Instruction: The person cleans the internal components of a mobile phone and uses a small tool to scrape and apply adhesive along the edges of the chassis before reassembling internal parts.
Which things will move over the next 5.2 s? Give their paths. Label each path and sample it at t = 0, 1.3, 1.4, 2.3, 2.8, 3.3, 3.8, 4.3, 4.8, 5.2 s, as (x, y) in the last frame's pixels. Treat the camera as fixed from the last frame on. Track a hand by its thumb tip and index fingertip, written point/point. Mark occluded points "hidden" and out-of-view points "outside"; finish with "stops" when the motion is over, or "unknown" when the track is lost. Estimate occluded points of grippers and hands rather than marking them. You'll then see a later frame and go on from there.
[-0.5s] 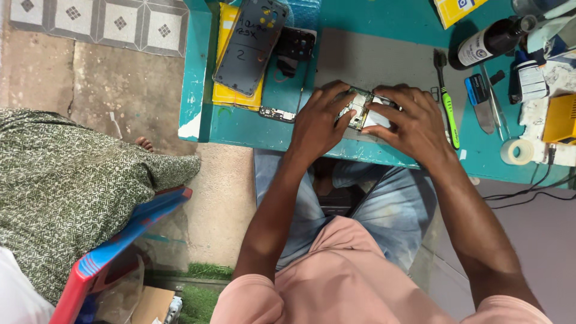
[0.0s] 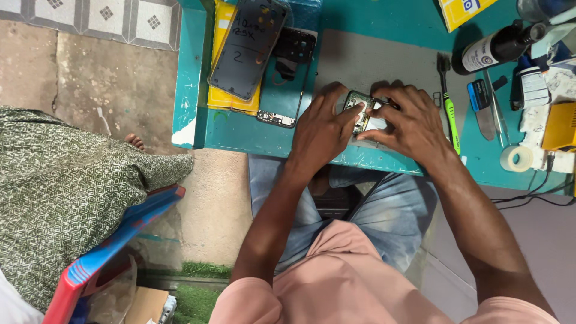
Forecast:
right hand: (362, 139)/(378, 116) (359, 140)/(372, 120) (359, 138)/(374, 120) (362, 144)/(367, 122) (359, 144)/(375, 126) (358, 143)/(376, 130) (356, 148)/(366, 130) (360, 147)/(369, 130) (361, 149)/(367, 127) (362, 148)/(371, 124)

